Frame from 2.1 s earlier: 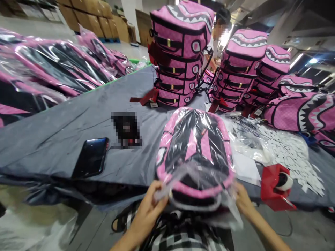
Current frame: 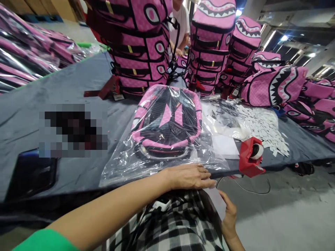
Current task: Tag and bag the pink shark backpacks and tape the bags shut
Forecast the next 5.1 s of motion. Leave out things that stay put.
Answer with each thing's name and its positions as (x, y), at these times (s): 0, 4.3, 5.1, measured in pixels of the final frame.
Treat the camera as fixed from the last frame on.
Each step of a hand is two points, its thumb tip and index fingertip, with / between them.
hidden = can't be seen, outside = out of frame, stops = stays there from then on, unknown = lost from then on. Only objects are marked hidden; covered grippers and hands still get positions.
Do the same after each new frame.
pink shark backpack in clear plastic bag: (169, 122) (171, 130) (172, 129)
left hand: (205, 183)/(214, 186) (91, 209)/(110, 200) (158, 171)/(151, 157)
right hand: (216, 200)/(213, 193) (232, 181)/(230, 178) (230, 153)/(225, 159)

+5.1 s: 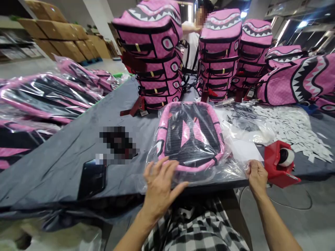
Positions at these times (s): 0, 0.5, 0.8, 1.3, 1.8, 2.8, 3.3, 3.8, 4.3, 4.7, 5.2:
pink shark backpack in clear plastic bag: (191, 137) (195, 139) (195, 138) (189, 137) (188, 137) (192, 138) (186, 136) (187, 137) (187, 139) (183, 137) (181, 137)
left hand: (182, 178)/(175, 165) (191, 171)/(188, 175) (193, 166)/(190, 171) (193, 166)/(189, 172) (195, 166)/(189, 171) (195, 166)/(190, 171) (193, 164)/(190, 169) (194, 164)/(191, 169) (170, 165)/(168, 169) (171, 163)/(167, 170) (171, 162)/(169, 169)
right hand: (253, 160)/(248, 166) (258, 161)/(248, 165) (254, 159)/(248, 163) (266, 161)/(266, 164) (291, 167)/(294, 175) (268, 176)/(272, 191) (206, 163)/(210, 161) (209, 176)/(212, 166) (209, 174)/(213, 165) (294, 173)/(301, 177) (290, 170)/(295, 177)

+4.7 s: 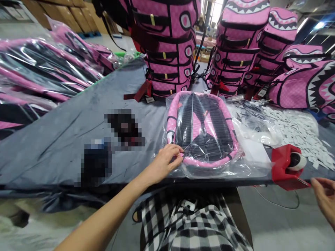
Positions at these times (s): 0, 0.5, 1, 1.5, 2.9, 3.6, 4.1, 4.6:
pink shark backpack in clear plastic bag: (202, 130) (203, 130) (203, 131) (204, 127) (202, 133) (101, 106) outside outside
left hand: (183, 156)/(178, 163) (184, 155)/(181, 161) (182, 156)/(178, 161) (182, 156)/(180, 159) (172, 128)/(171, 129) unknown
right hand: (308, 179)/(312, 183) (304, 175)/(308, 182) (271, 178)/(278, 195) (181, 161)/(186, 157) unknown

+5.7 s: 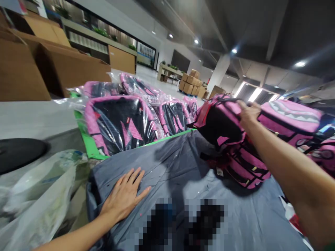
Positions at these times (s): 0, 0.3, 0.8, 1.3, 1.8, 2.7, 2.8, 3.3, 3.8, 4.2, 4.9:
pink shark backpack with red tags: (221, 124) (233, 145) (271, 207) outside outside outside outside outside stops
left hand: (148, 188)/(144, 173) (147, 189)/(148, 175) (143, 194)/(148, 183) unknown

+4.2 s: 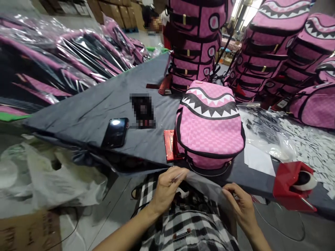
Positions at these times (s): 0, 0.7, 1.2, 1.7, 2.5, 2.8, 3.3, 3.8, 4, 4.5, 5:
thin white paper sheet: (205, 187) (194, 174) (206, 186) (193, 186) (211, 186) (216, 187) (216, 181) (215, 174) (211, 176) (206, 175) (206, 178)
left hand: (187, 172)/(190, 174) (180, 177)/(184, 174) (199, 175)/(199, 170) (196, 175)/(198, 175) (195, 179)/(195, 178) (193, 176)/(195, 181) (198, 175)/(202, 173) (199, 176)/(201, 176) (197, 174)/(202, 173) (192, 176)/(195, 173) (196, 176)/(197, 172)
right hand: (224, 189)/(223, 194) (221, 181)/(211, 171) (222, 187)/(220, 174) (217, 192)/(219, 179) (226, 190)/(225, 192) (239, 178)/(235, 178) (228, 164)/(231, 164) (230, 178)/(230, 170) (219, 179)/(217, 174) (220, 177)/(216, 173) (221, 175)/(219, 175)

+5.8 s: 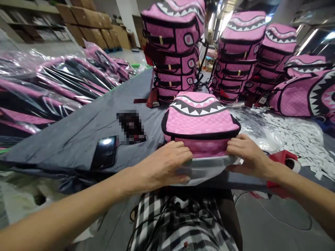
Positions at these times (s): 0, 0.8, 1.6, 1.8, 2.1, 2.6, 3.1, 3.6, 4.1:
pink shark backpack with red tags: (200, 125) (208, 127) (206, 128) (204, 130) (204, 133) (202, 132) (205, 133) stops
thin white paper sheet: (208, 169) (226, 155) (209, 166) (199, 173) (197, 176) (201, 177) (203, 179) (198, 180) (213, 177)
left hand: (192, 174)/(189, 167) (201, 154)/(206, 156) (189, 155)/(196, 151) (186, 169)/(191, 167) (185, 173)/(186, 170) (185, 172)/(193, 170) (190, 175)/(193, 176) (184, 187)/(189, 186) (205, 181)/(200, 184)
right hand: (223, 161)/(230, 160) (241, 150)/(245, 155) (224, 169)/(223, 168) (216, 176)/(211, 171) (213, 170)/(210, 171) (218, 174)/(216, 177) (213, 179)/(216, 176) (217, 181)/(215, 182) (223, 177)/(224, 176)

